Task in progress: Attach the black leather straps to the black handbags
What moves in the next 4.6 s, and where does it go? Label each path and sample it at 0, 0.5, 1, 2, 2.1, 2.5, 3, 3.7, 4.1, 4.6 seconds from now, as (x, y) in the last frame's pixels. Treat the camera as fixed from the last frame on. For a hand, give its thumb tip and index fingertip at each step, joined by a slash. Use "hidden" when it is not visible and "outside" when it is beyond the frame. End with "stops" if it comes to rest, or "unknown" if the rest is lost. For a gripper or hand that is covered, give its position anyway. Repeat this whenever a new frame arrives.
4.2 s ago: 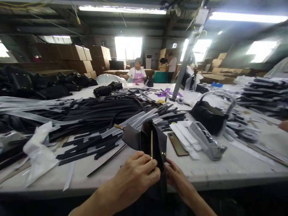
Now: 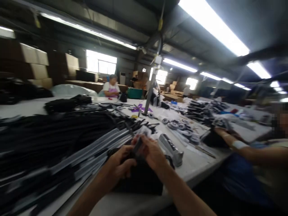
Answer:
black handbag: (139, 179) (139, 179) (139, 179) (139, 179) (139, 179) (139, 179) (134, 175) (130, 172) (131, 172) (131, 174)
black leather strap with translucent sleeve: (142, 137) (140, 143) (138, 145) (132, 133) (131, 133) (132, 137) (142, 145) (134, 141) stops
left hand: (132, 161)/(134, 152) (125, 169)/(125, 174) (108, 189)/(104, 202) (82, 174)/(82, 178) (85, 170)/(85, 174) (90, 162)/(87, 168) (103, 146)/(105, 151) (105, 154)/(106, 148) (102, 152)/(106, 150) (105, 156)/(108, 149)
right hand: (142, 135)/(138, 137) (142, 135)/(140, 135) (147, 127)/(142, 126) (150, 122)/(144, 120) (147, 123)/(142, 123) (147, 125)/(151, 131) (113, 146)/(110, 145) (108, 152)/(105, 148) (106, 152)/(103, 151) (108, 148)/(107, 151)

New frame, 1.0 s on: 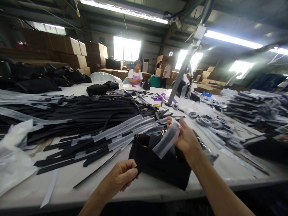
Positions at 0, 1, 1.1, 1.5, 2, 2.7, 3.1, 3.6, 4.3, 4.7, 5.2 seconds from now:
black handbag: (162, 163) (162, 163) (162, 163) (162, 163) (159, 162) (155, 158) (155, 158) (155, 160) (164, 161) (165, 163) (165, 166)
black leather strap with translucent sleeve: (169, 137) (161, 122) (159, 122) (160, 126) (175, 138) (164, 132) (161, 131) (162, 131) (161, 134) (165, 135) (170, 138)
left hand: (139, 169)/(135, 178) (116, 148)/(116, 151) (118, 146)/(118, 149) (122, 140)/(120, 144) (133, 129)/(134, 134) (134, 136)/(135, 131) (132, 134)/(135, 133) (133, 138)/(136, 132) (143, 142)/(142, 137) (145, 142)/(143, 139) (145, 143)/(142, 139)
right hand: (179, 119)/(173, 117) (181, 113)/(174, 110) (178, 115)/(172, 113) (177, 117)/(182, 123) (141, 131)/(139, 130) (137, 136)/(134, 131) (135, 135)/(132, 133) (136, 132)/(135, 134) (141, 136)/(142, 139) (147, 138)/(146, 143) (142, 136)/(141, 138)

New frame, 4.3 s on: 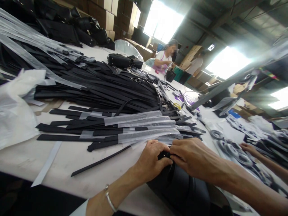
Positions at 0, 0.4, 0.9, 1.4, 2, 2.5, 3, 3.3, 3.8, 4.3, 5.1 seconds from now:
black handbag: (182, 189) (181, 192) (183, 197) (179, 196) (181, 197) (181, 199) (178, 196) (178, 194) (178, 193) (181, 195) (180, 196)
black leather strap with translucent sleeve: (216, 175) (218, 175) (227, 187) (224, 187) (224, 187) (228, 186) (221, 178) (220, 177) (220, 177) (223, 182) (220, 182)
left hand: (171, 161)/(171, 154) (173, 163)/(172, 157) (172, 164)/(170, 155) (164, 159)/(164, 156) (164, 158)/(166, 157) (165, 159)/(161, 164) (144, 155)/(137, 162) (133, 154)/(126, 162) (130, 155)/(126, 159) (165, 159)/(164, 159) (163, 159)/(164, 160)
right hand: (173, 153)/(172, 158) (178, 158)/(174, 163) (171, 152)/(168, 153) (167, 163)/(162, 153) (167, 163)/(163, 155) (167, 164)/(162, 156) (167, 163)/(164, 156) (167, 163)/(165, 156) (168, 163)/(165, 157) (172, 160)/(172, 153) (171, 159)/(172, 152)

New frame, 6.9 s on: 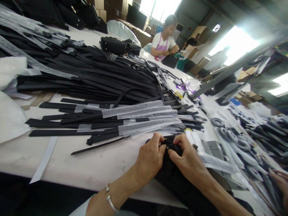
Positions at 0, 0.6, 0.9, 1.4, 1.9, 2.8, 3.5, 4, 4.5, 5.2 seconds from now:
black handbag: (184, 185) (186, 176) (186, 174) (186, 174) (195, 181) (231, 210) stops
black leather strap with translucent sleeve: (214, 163) (224, 166) (218, 162) (212, 162) (215, 151) (202, 155) outside (276, 194) (243, 191) outside
left hand: (162, 146)/(163, 142) (163, 144)/(165, 137) (175, 189)/(177, 167) (161, 175)/(155, 152) (181, 169)/(171, 144) (238, 191)/(222, 183) (234, 133)/(255, 148) (219, 124)/(244, 130) (203, 118)/(221, 124) outside
right hand: (173, 149)/(175, 144) (188, 145)/(186, 141) (233, 169)/(220, 154) (223, 170)/(215, 169) (204, 145)/(211, 160) (198, 124)/(202, 137) outside outside unknown

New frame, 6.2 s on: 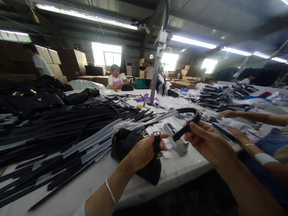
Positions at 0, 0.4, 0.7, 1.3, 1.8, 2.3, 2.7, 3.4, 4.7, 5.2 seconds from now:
black handbag: (134, 153) (135, 156) (134, 156) (134, 151) (132, 151) (128, 155) (129, 160) (128, 157) (131, 155) (133, 154)
black leather strap with translucent sleeve: (171, 113) (168, 115) (168, 119) (162, 130) (156, 135) (157, 136) (159, 128) (158, 125) (160, 134) (154, 135)
left hand: (154, 133)/(167, 136) (171, 154)/(169, 147) (174, 155)/(167, 145) (158, 151)/(161, 143) (164, 157)/(158, 142) (156, 162)/(157, 152) (144, 150)/(147, 146) (156, 157)/(157, 142) (159, 139)/(161, 130) (150, 137)/(149, 126)
right hand: (190, 125)/(187, 124) (181, 137)/(177, 136) (173, 139)/(171, 139) (175, 134)/(179, 132) (165, 146)/(165, 145) (152, 159)/(154, 160) (170, 138)/(173, 139) (152, 148)/(153, 149) unknown

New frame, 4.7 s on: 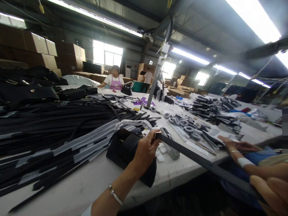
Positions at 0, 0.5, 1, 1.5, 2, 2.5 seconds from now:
black leather strap with translucent sleeve: (160, 136) (154, 137) (147, 137) (146, 137) (153, 138) (156, 139)
left hand: (159, 140)/(161, 132) (150, 138)/(150, 128) (147, 138)/(146, 129) (147, 141)/(145, 129) (157, 149)/(157, 135) (158, 145)/(160, 136)

